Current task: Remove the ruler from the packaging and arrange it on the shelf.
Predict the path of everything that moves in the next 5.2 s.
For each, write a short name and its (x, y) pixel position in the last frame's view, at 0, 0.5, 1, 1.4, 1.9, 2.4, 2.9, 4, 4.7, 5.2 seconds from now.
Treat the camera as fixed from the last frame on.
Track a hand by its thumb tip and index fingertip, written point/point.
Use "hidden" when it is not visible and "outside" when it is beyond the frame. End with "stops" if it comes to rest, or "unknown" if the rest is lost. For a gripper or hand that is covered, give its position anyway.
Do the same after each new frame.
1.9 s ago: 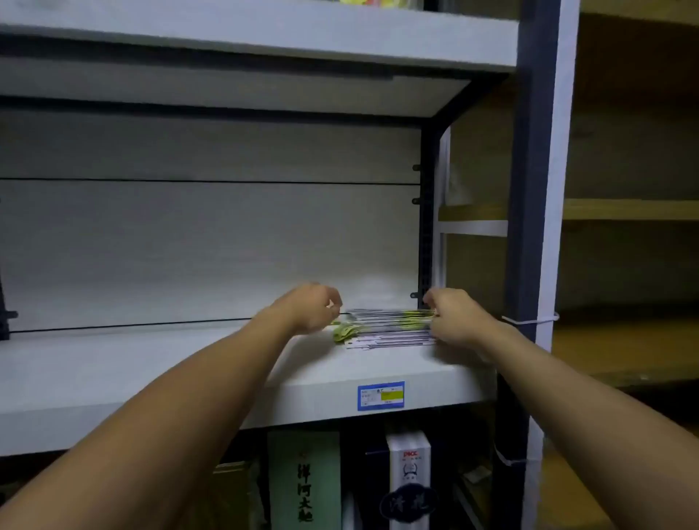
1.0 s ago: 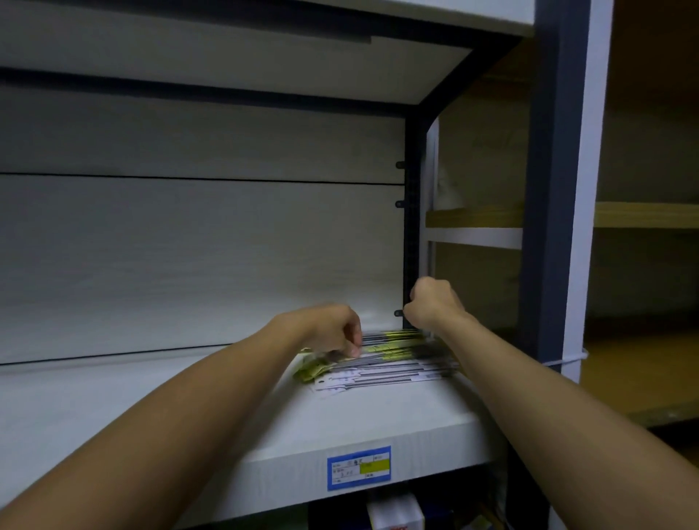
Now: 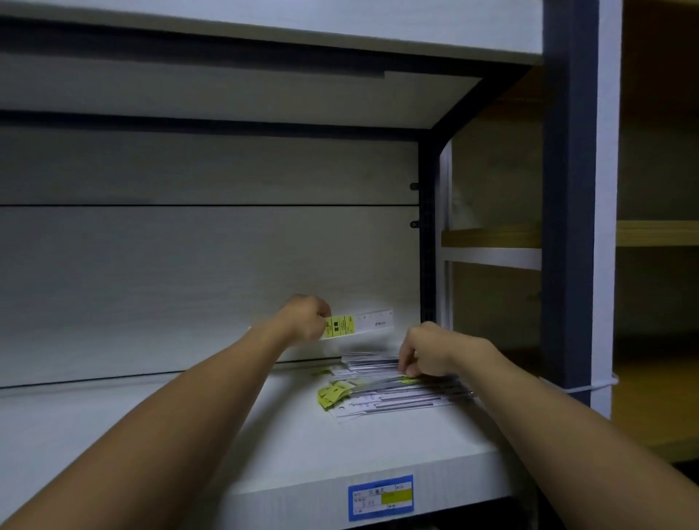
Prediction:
packaged ruler with yellow labels: (328, 327) (314, 336) (301, 329) (277, 326) (157, 347) (80, 348) (3, 372) outside hidden hidden
packaged ruler with white printed card: hidden (416, 376) (397, 343) (369, 324) (245, 330) (174, 330) (144, 321) outside outside outside
left hand: (313, 321)/(325, 320) (301, 330)/(313, 329) (285, 325)/(291, 328) (257, 321)/(267, 328) (128, 337)/(151, 343) (51, 343)/(81, 345) outside/(2, 368) outside outside (28, 355)/(44, 355)
right hand: (409, 372)/(401, 371) (412, 375)/(399, 376) (406, 339)/(408, 345) (377, 319)/(371, 324) (254, 327)/(248, 332) (187, 324)/(175, 333) (149, 316)/(149, 316) (0, 377)/outside outside (100, 361)/(109, 350)

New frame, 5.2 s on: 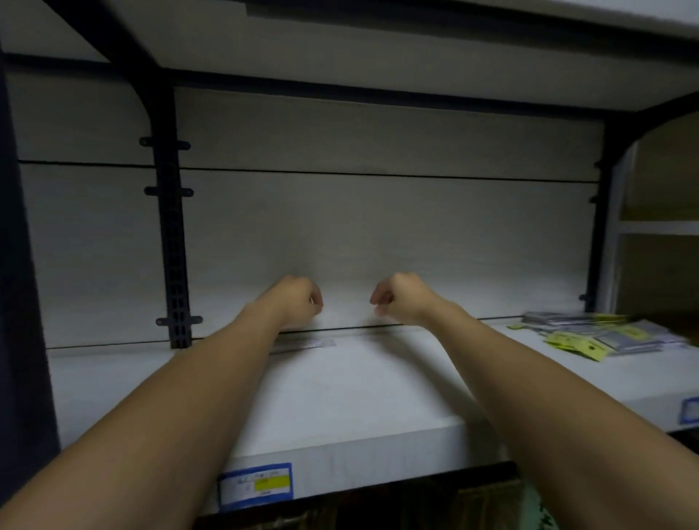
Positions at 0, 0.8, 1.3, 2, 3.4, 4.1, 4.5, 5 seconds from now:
packaged ruler with yellow labels: hidden hidden outside outside outside outside (605, 300) (544, 284)
packaged ruler with yellow labels: hidden hidden hidden hidden (602, 321) (531, 303) (439, 311) (401, 300)
left hand: (316, 306)/(319, 307) (454, 303)/(458, 303) (513, 321)/(513, 326) (579, 309)/(569, 316) (570, 321)/(563, 322) (477, 297)/(489, 302) (389, 306)/(403, 311) (352, 296)/(366, 300)
right hand: (378, 313)/(375, 303) (536, 304)/(515, 305) (654, 340)/(615, 336) (672, 276)/(658, 269) (658, 280)/(645, 277) (591, 282)/(579, 285) (521, 295)/(504, 295) (478, 280)/(466, 280)

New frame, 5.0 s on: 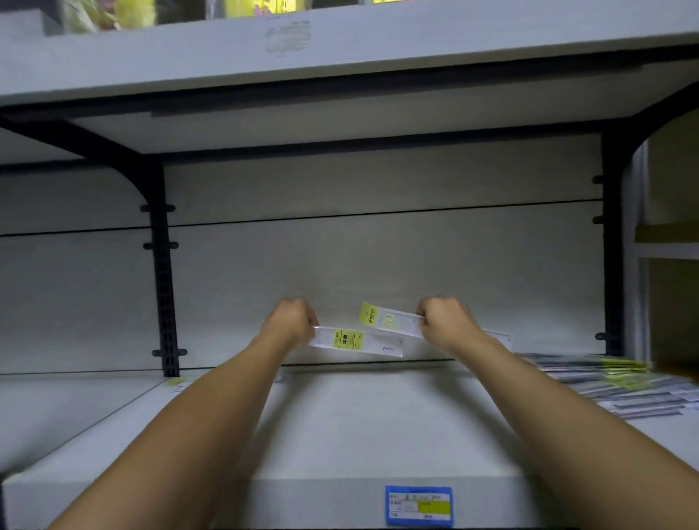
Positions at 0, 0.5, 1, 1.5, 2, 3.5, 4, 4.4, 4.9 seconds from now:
packaged ruler with yellow labels: (434, 329) (370, 329) (307, 330) (271, 347) (242, 377) stops
packaged ruler with yellow labels: (334, 339) (281, 345) (231, 374) (229, 378) hidden hidden hidden hidden hidden
left hand: (299, 333)/(308, 338) (254, 336)/(266, 337) (209, 364)/(220, 362) (185, 337)/(187, 340) (182, 329)/(179, 339) (399, 358)/(405, 353) (498, 354)/(501, 348) (579, 321)/(575, 318) (609, 381)/(585, 380)
right hand: (429, 318)/(421, 317) (366, 323)/(362, 325) (293, 327)/(290, 328) (256, 341)/(256, 338) (222, 377)/(236, 361) (433, 363)/(427, 351) (507, 365)/(500, 354) (584, 327)/(571, 321) (610, 333)/(588, 325)

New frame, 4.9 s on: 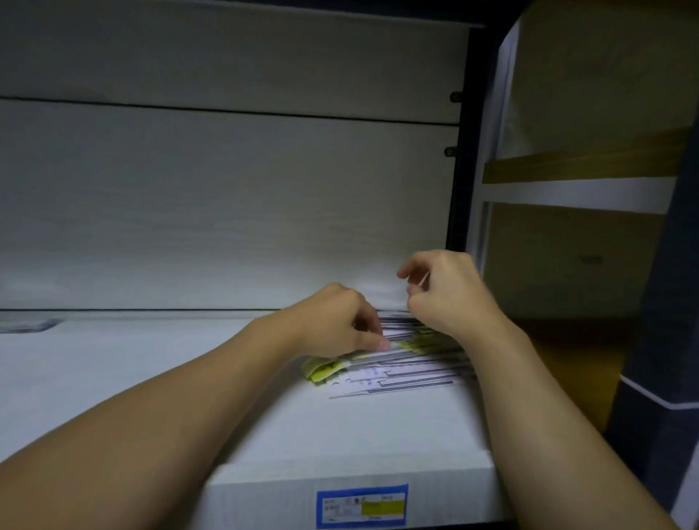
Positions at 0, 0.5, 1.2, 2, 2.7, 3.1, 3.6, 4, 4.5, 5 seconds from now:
packaged ruler with yellow labels: (388, 351) (386, 352) (334, 290) (318, 279) (153, 296) (118, 294) (16, 287) outside outside hidden
packaged ruler with yellow labels: hidden hidden (402, 351) (382, 322) (212, 316) (167, 317) (92, 313) (43, 320) (45, 306) (14, 317)
left hand: (393, 343)/(378, 340) (387, 348)/(386, 345) (306, 288)/(327, 290) (292, 278)/(311, 281) (120, 294)/(143, 301) (83, 288)/(109, 297) outside/(4, 290) outside outside outside
right hand: (415, 288)/(398, 276) (419, 289)/(399, 279) (443, 281)/(420, 267) (376, 323)/(372, 316) (195, 313)/(187, 311) (144, 317)/(132, 315) (54, 311)/(42, 309) outside outside outside

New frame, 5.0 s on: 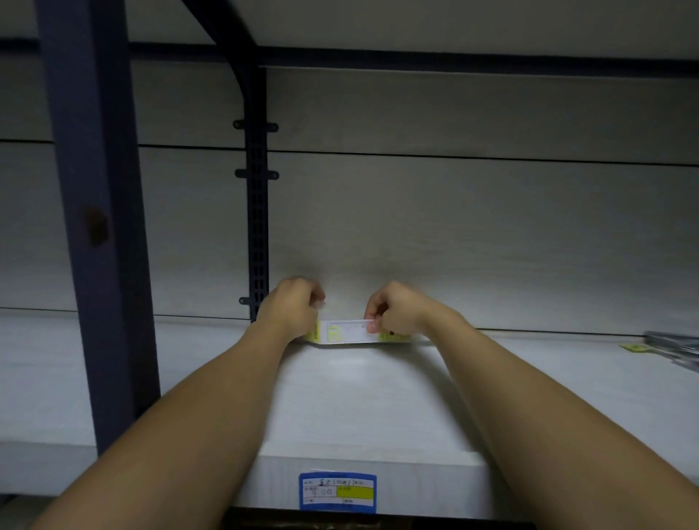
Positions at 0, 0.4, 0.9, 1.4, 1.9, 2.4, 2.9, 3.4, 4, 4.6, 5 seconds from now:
packaged ruler with yellow labels: (377, 331) (346, 338) (354, 342) stops
packaged ruler with white printed card: hidden hidden hidden hidden hidden hidden hidden outside (668, 341) (682, 330) (673, 329)
left hand: (301, 307)/(322, 298) (310, 292)/(316, 284) (403, 298)/(411, 294) (559, 324)/(568, 330) (614, 327)/(620, 337) outside outside (693, 363)/outside (651, 336)/(649, 346) (658, 329)/(674, 337) (654, 330)/(662, 337)
right hand: (368, 330)/(366, 324) (334, 336)/(343, 321) (444, 305)/(435, 307) (607, 341)/(592, 345) outside/(693, 328) outside outside outside outside outside outside

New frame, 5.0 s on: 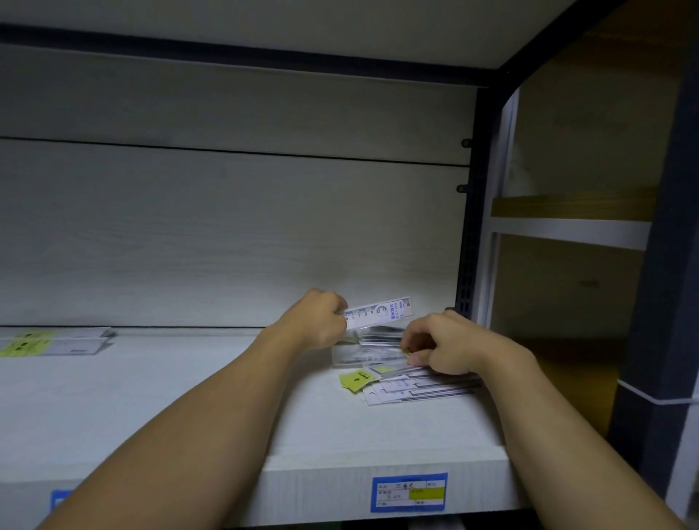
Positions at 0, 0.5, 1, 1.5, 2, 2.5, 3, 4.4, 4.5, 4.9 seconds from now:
packaged ruler with white printed card: (344, 319) (343, 321) (343, 321) (343, 321) (316, 302) (182, 291) (91, 297) hidden hidden hidden
packaged ruler with yellow labels: (413, 366) (413, 366) (415, 371) (415, 370) (416, 336) (279, 332) (198, 325) outside outside outside
left hand: (329, 321)/(328, 328) (330, 321)/(330, 330) (329, 321)/(329, 329) (330, 320)/(329, 329) (305, 302)/(316, 302) (169, 290)/(182, 294) (70, 291)/(91, 300) outside outside outside/(11, 300)
right hand: (407, 360)/(404, 352) (402, 368)/(393, 365) (404, 374)/(385, 352) (410, 373)/(402, 365) (399, 343)/(402, 334) (275, 327)/(263, 332) (192, 321)/(186, 321) outside outside (4, 336)/(35, 319)

